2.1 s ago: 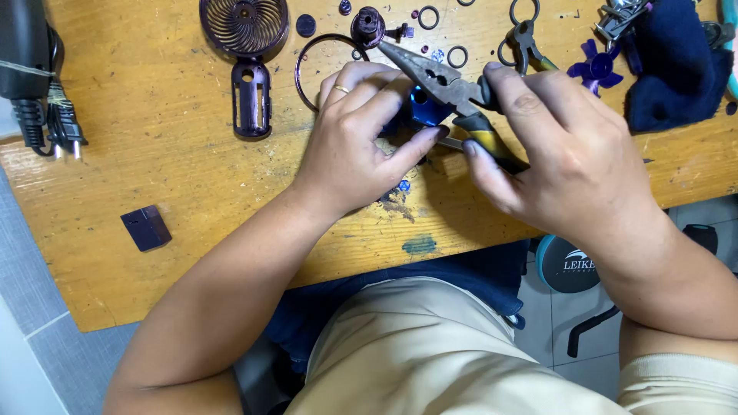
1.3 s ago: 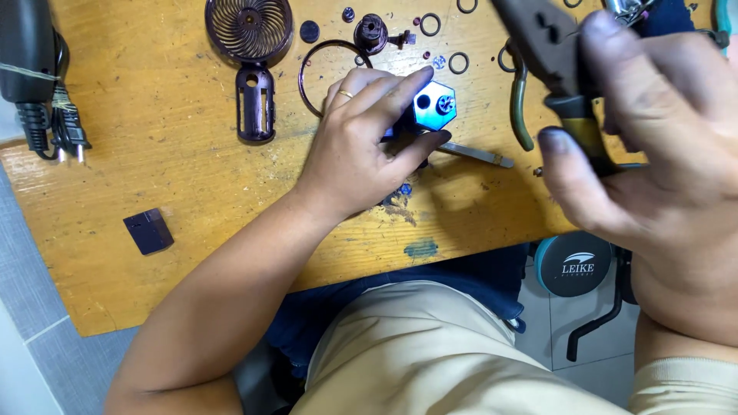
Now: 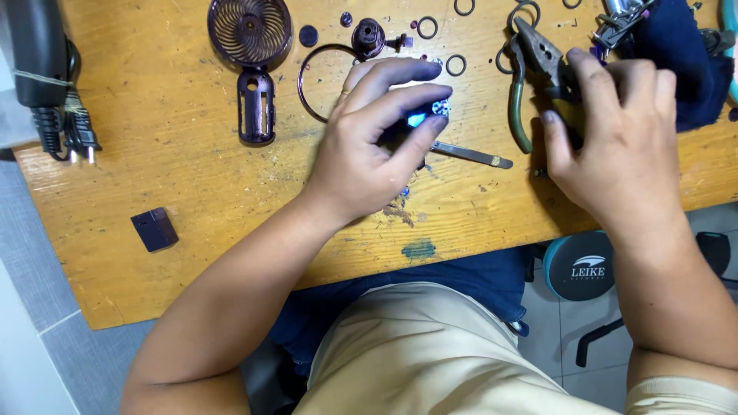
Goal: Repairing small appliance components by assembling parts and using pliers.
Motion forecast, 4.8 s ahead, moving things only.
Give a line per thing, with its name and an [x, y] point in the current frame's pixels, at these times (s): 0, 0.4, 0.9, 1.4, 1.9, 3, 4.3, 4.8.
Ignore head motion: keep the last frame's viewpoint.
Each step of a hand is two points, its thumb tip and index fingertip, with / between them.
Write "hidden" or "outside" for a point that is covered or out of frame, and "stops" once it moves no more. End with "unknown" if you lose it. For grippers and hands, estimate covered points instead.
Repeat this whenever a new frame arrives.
blue hexagonal metal block with two holes: [424, 115] [427, 100] stops
small motor rotor with metal shaft: [439, 110] [371, 86] [412, 109] [418, 119] [415, 130] [451, 75] [421, 114] [408, 122]
small blue motor housing: hidden hidden hidden hidden hidden [388, 118] [404, 111] [412, 119]
left hand: [439, 119]/[446, 90] [359, 105]/[371, 65] [401, 129]/[411, 95] [397, 125]/[403, 116] [393, 137]/[400, 125] [379, 112]/[382, 89] [383, 118]/[396, 90] [402, 133]/[402, 98]
right hand: [552, 116]/[580, 51] [525, 100]/[547, 17] [420, 116]/[429, 95] [434, 124]/[438, 107] [431, 133]/[433, 117] [471, 72]/[471, 72] [438, 128]/[446, 113] [428, 126]/[434, 108]

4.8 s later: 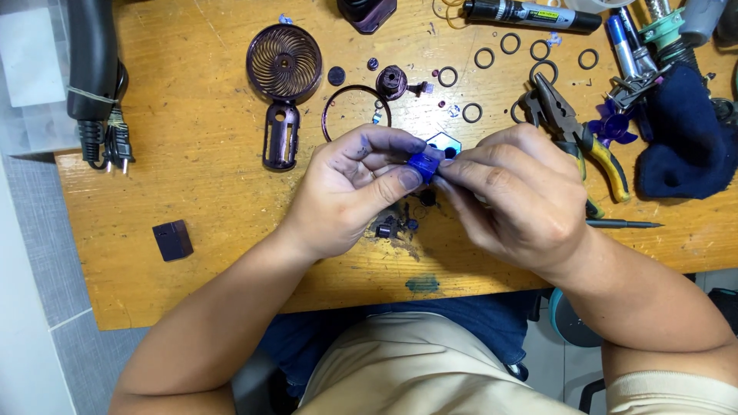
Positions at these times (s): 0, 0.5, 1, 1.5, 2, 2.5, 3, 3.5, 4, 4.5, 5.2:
blue hexagonal metal block with two holes: [443, 148] [443, 148] [412, 154] [499, 116] [501, 119] [511, 117] stops
small motor rotor with metal shaft: [422, 173] [413, 177] [405, 180] [459, 140] [432, 152] stops
small blue motor housing: [423, 166] [426, 169] [376, 204] hidden hidden hidden [376, 206] [414, 175] [410, 151] [421, 166] [422, 172]
small dark motor magnet: hidden hidden hidden hidden hidden [422, 178] [432, 175] [443, 171] [454, 168] [446, 178] [430, 175]
left hand: [413, 178]/[416, 146] [423, 194]/[412, 153] [382, 221]/[377, 198] [405, 211]/[392, 191] [388, 193]/[396, 186] [418, 184]/[426, 171] [390, 223]/[395, 181] [403, 189]/[425, 159] [389, 157]/[414, 132] [400, 170]/[420, 146] [409, 170]/[422, 165]
right hand: [437, 176]/[444, 161] [447, 168]/[450, 163] [420, 173]/[418, 164] [476, 131]/[481, 124] [449, 155]/[470, 165] [431, 193]/[426, 174] [457, 173]/[465, 167] [459, 169]/[458, 161] [473, 155]/[462, 154] [458, 181]/[458, 175] [442, 182]/[437, 170]

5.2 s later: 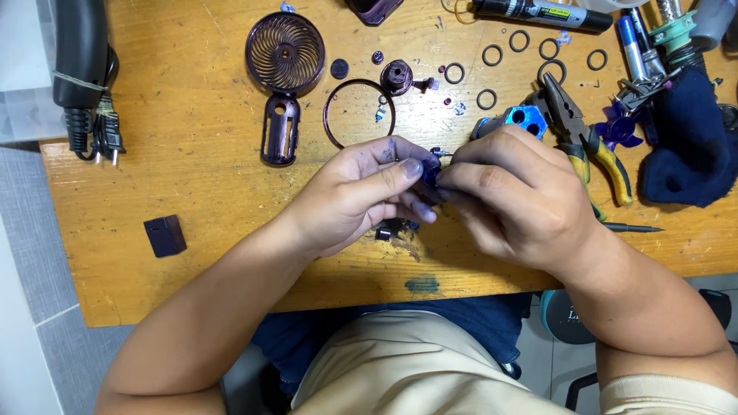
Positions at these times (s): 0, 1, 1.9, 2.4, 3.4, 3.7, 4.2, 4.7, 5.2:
small blue motor housing: [429, 174] [428, 175] [428, 168] [426, 167] [420, 162] [419, 157] [421, 160] [422, 162] [417, 155]
left hand: [414, 172]/[427, 166] [418, 170]/[433, 170] [407, 167]/[428, 163] [420, 193]/[439, 162] [421, 180]/[421, 152] [418, 174]/[415, 150] [422, 180]/[419, 151] [422, 182]/[421, 152] [417, 174]/[414, 142]
right hand: [450, 186]/[445, 173] [447, 178]/[444, 165] [432, 195]/[449, 147] [446, 196]/[447, 152] [448, 199]/[474, 116] [442, 197]/[468, 125] [448, 193]/[480, 124] [453, 196]/[496, 121] [493, 171]/[517, 120]

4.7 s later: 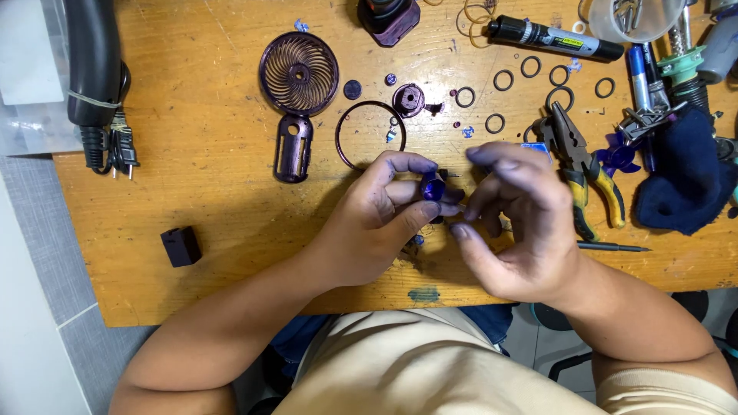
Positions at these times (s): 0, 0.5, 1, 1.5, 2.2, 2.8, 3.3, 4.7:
small motor rotor with metal shaft: [443, 174] [443, 174] [443, 174] [436, 175] [450, 196] [429, 200] stops
small blue motor housing: [432, 188] [428, 182] [432, 185] [398, 152] [419, 181] [420, 193] stops
left hand: [431, 206]/[431, 175] [427, 200]/[424, 166] [429, 203]/[433, 170] [397, 168]/[401, 134] [414, 201]/[423, 163] [419, 217]/[425, 178] stops
right hand: [461, 225]/[507, 169] [500, 206]/[526, 165] [473, 214]/[455, 186] [445, 199]/[439, 159] [455, 204]/[461, 197] [442, 210]/[442, 195] [449, 208]/[439, 197] [443, 207]/[438, 196]

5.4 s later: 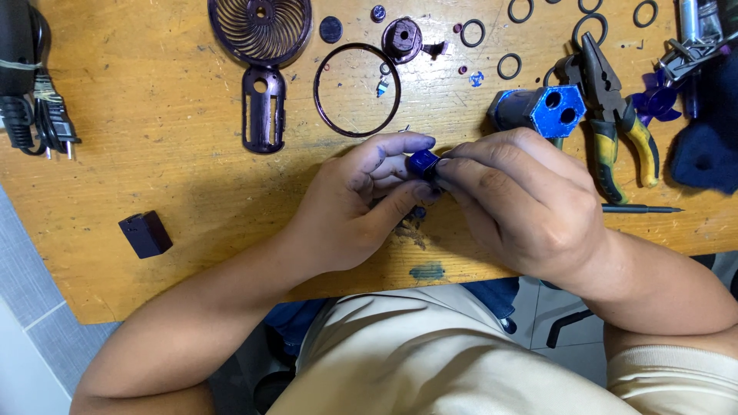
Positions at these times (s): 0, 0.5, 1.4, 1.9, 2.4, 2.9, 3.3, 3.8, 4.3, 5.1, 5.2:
small motor rotor with metal shaft: [435, 166] [457, 177] [434, 177] [435, 180] [440, 184] hidden hidden hidden hidden hidden hidden
small blue motor housing: [422, 163] [409, 164] [415, 167] [421, 173] [422, 184] [431, 189] [434, 187] [422, 186] [422, 183] [427, 185] [428, 185]
left hand: [422, 191]/[430, 145] [410, 190]/[411, 144] [420, 193]/[434, 145] [423, 196]/[437, 152] [431, 208]/[428, 164] [439, 218]/[428, 172] [438, 213]/[433, 171] [432, 203]/[433, 170] stops
right hand: [449, 177]/[445, 163] [484, 174]/[482, 170] [449, 183]/[454, 174] [442, 191]/[444, 177] [447, 192]/[456, 178] [466, 176]/[465, 171] [467, 178]/[465, 168] [449, 175]/[440, 178] [453, 179]/[444, 182] [456, 176]/[451, 180] [457, 177]/[452, 181]

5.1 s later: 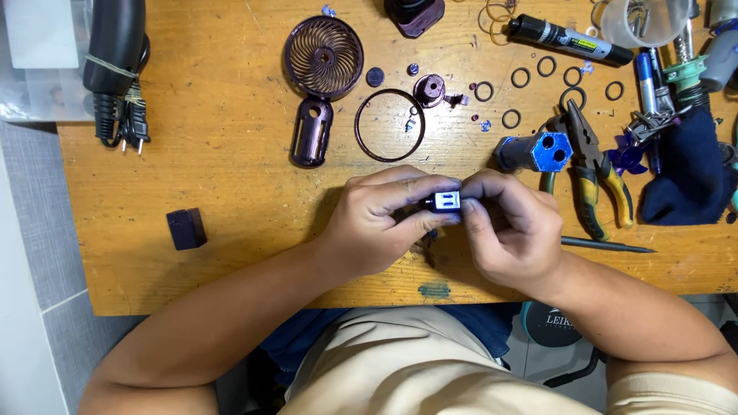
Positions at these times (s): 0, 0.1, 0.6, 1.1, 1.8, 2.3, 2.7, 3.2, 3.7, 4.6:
small motor rotor with metal shaft: hidden hidden hidden hidden hidden [469, 188] [483, 191] [478, 193] [465, 190] [485, 186]
small blue motor housing: [446, 201] [447, 201] [446, 200] [447, 199] [444, 198] [422, 180] [403, 174] [416, 184] [409, 186] [403, 176]
left hand: [450, 212]/[457, 181] [450, 211]/[457, 181] [452, 215]/[458, 184] [451, 211]/[458, 180] [456, 214]/[450, 178] [429, 202]/[440, 158] [393, 183]/[428, 149] [429, 203]/[445, 172] [432, 190]/[434, 178] [426, 184]/[428, 176]
right hand: [469, 197]/[464, 200] [470, 198]/[465, 201] [471, 201]/[468, 204] [472, 198]/[467, 201] [478, 195]/[472, 193] [493, 188]/[487, 186] [505, 191]/[499, 189] [503, 194]/[496, 187] [490, 196]/[482, 192] [532, 209]/[542, 198]

